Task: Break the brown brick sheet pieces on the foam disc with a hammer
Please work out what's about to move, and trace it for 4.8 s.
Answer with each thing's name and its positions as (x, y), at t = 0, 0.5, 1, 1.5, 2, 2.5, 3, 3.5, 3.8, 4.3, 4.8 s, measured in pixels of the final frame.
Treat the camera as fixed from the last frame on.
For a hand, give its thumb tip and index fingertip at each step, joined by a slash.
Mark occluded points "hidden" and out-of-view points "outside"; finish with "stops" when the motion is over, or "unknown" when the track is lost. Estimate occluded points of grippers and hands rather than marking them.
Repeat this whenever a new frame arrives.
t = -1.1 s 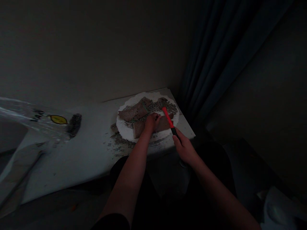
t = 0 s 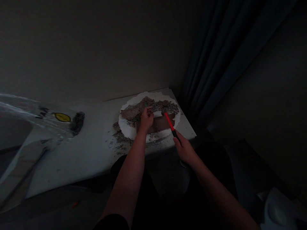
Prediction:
red and black claw hammer: (171, 125) (173, 127) (174, 128) (175, 129) (177, 127) (178, 125) (178, 125) (178, 123) (174, 123) (174, 118) (173, 122)
left hand: (152, 115)/(153, 108) (123, 119)/(122, 116) (132, 143)/(130, 142) (130, 139)/(129, 140) (140, 117)/(140, 115) (162, 114)/(162, 115) (162, 114)/(162, 116) stops
right hand: (173, 138)/(171, 128) (175, 139)/(172, 131) (176, 140)/(174, 133) (176, 140)/(173, 131) (178, 138)/(175, 130) (180, 137)/(177, 130) (180, 137)/(177, 130) (181, 135)/(177, 127) (177, 133)/(173, 124) (176, 134)/(174, 124) (175, 136)/(173, 125)

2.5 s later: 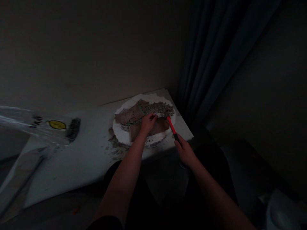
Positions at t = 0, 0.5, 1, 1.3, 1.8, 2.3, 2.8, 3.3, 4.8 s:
red and black claw hammer: (173, 128) (173, 128) (172, 127) (166, 127) (167, 122) (166, 126) (165, 130) (167, 129) (171, 130)
left hand: (157, 117)/(157, 117) (157, 117)/(157, 118) (157, 118)/(158, 119) (157, 118)/(157, 119) (158, 118)/(158, 119) (158, 118)/(158, 120) (158, 121)/(157, 118) (151, 120)/(151, 114) (117, 141)/(115, 138)
right hand: (175, 141)/(172, 133) (175, 141)/(172, 133) (175, 139)/(171, 130) (170, 138)/(166, 128) (169, 139)/(167, 128) (168, 140)/(166, 129) (168, 141)/(166, 131) (169, 143)/(167, 132) (172, 143)/(170, 134)

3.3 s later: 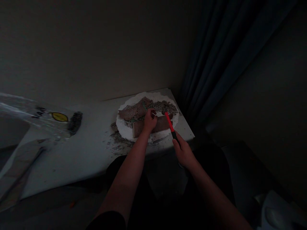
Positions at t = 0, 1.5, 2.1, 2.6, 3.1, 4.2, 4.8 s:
red and black claw hammer: (171, 127) (174, 129) (179, 128) (178, 128) (178, 128) (174, 122) (173, 120)
left hand: (155, 117)/(156, 112) (119, 137)/(118, 134) (156, 115)/(156, 117) (161, 114)/(161, 117) stops
right hand: (173, 140)/(171, 130) (175, 141)/(173, 133) (181, 141)/(177, 133) (181, 140)/(179, 132) (181, 140)/(179, 132) (178, 136)/(174, 126) (176, 136)/(173, 125)

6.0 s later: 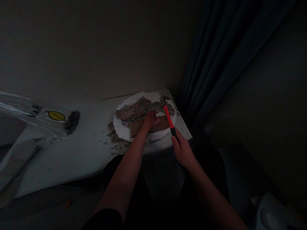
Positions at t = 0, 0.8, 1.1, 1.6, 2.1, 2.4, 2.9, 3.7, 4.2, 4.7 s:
red and black claw hammer: (171, 123) (168, 126) (168, 128) (169, 129) (169, 128) (169, 129) (175, 128) (174, 127) (174, 127) (179, 126)
left hand: (157, 119)/(158, 115) (152, 116)/(154, 111) (146, 115)/(148, 110) (118, 144)/(116, 144) unknown
right hand: (172, 138)/(170, 127) (169, 140)/(169, 130) (170, 141)/(169, 131) (170, 142)/(169, 133) (170, 142)/(169, 133) (171, 141)/(169, 133) (176, 140)/(174, 131) (177, 140)/(176, 132) (177, 140)/(177, 132) (180, 139)/(180, 130)

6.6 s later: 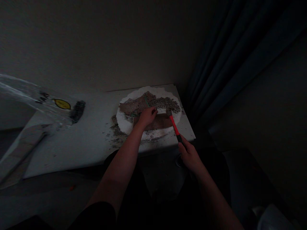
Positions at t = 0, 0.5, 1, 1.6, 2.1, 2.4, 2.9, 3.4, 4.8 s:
red and black claw hammer: (176, 128) (181, 127) (181, 128) (181, 128) (181, 128) (181, 127) (175, 119) (173, 125) (180, 121)
left hand: (157, 112)/(157, 113) (159, 111)/(159, 112) (163, 112)/(163, 113) stops
right hand: (180, 143)/(177, 133) (183, 141)/(182, 131) (182, 141)/(181, 132) (182, 141)/(182, 132) (182, 142)/(182, 132) (183, 140)/(181, 130) (177, 136)/(176, 122) (174, 137)/(173, 126) (181, 136)/(180, 124)

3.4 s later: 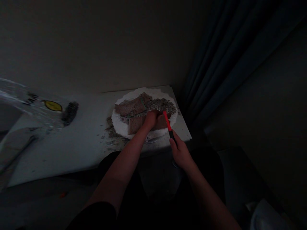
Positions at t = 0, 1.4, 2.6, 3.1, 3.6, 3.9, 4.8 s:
red and black claw hammer: (169, 126) (176, 122) (169, 124) (171, 124) (170, 128) (177, 127) (180, 126)
left hand: (161, 114)/(161, 117) (161, 113)/(161, 114) (161, 114)/(161, 115) (150, 110)/(152, 107) (145, 119)/(147, 118) (145, 121)/(146, 120) (150, 122)/(148, 120)
right hand: (170, 138)/(169, 127) (177, 136)/(176, 125) (171, 137)/(170, 126) (171, 139)/(170, 128) (173, 141)/(170, 131) (177, 141)/(177, 132) unknown

